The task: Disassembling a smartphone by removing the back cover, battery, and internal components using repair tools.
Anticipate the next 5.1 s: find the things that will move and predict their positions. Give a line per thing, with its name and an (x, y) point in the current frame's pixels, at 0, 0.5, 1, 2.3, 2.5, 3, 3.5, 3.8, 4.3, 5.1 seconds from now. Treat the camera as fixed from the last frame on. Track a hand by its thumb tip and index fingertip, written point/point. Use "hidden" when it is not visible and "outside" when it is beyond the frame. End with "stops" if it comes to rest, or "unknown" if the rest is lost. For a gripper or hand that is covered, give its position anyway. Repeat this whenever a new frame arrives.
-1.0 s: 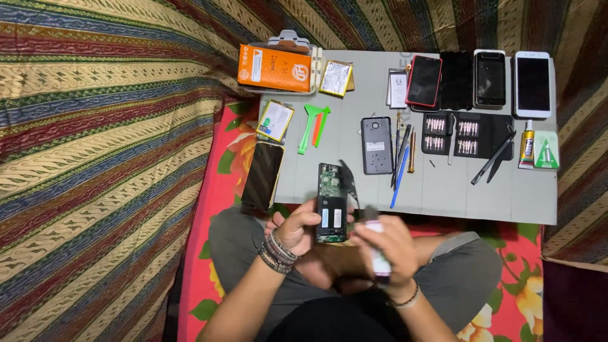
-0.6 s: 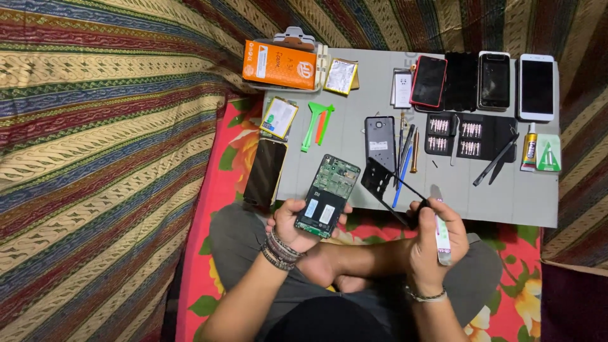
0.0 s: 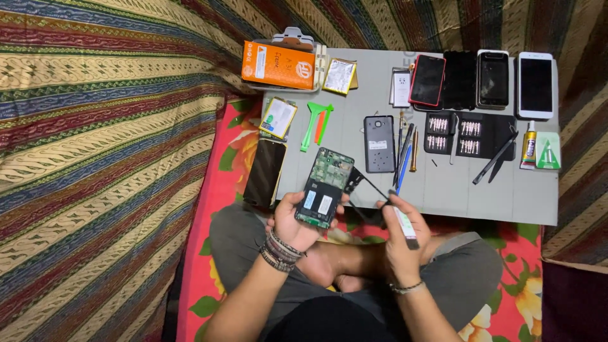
opened black smartphone: (325, 188) (313, 183) (313, 179) (317, 184) (317, 184) (319, 186) (343, 190) (353, 200) (360, 207) (360, 221)
black plastic phone midframe: (366, 197) (349, 171) (349, 161) stops
flat metal pry tool with white label: (404, 221) (373, 207) (372, 217) (368, 238) (369, 236) (376, 237) (397, 221) (407, 216) (416, 221) (416, 214)
left hand: (299, 194)/(335, 186) (296, 183)/(315, 180) (293, 179)/(316, 172) (293, 187)/(326, 178) (294, 187)/(325, 175) (297, 191)/(331, 178) (331, 216)/(343, 184) (362, 224)/(351, 189) (364, 226)/(356, 202) (336, 204)/(374, 226)
right hand: (387, 212)/(391, 198) (359, 200)/(369, 189) (363, 210)/(364, 193) (355, 233)/(358, 216) (355, 232)/(359, 215) (362, 231)/(363, 212) (386, 220)/(384, 199) (389, 209)/(396, 195) (400, 214)/(406, 202) (397, 209)/(400, 196)

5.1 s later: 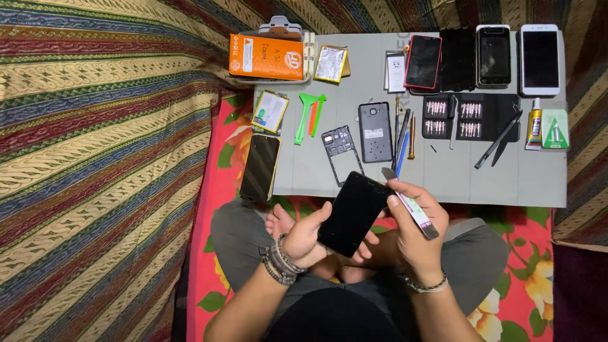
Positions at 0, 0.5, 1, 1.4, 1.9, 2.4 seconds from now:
opened black smartphone: (353, 214) (335, 180) (309, 169) (310, 174) (311, 179) (308, 180)
flat metal pry tool with white label: (410, 204) (434, 202) (384, 230) (385, 235) (375, 228) (368, 240)
left hand: (328, 197)/(368, 218) (315, 183)/(347, 170) (290, 181)/(324, 156) (286, 186)/(326, 159) (293, 197)/(322, 161) (298, 205)/(311, 159)
right hand: (391, 200)/(393, 187) (439, 200)/(431, 176) (373, 233)/(360, 218) (380, 245)/(368, 236) (371, 230)/(383, 217) (363, 237)/(381, 231)

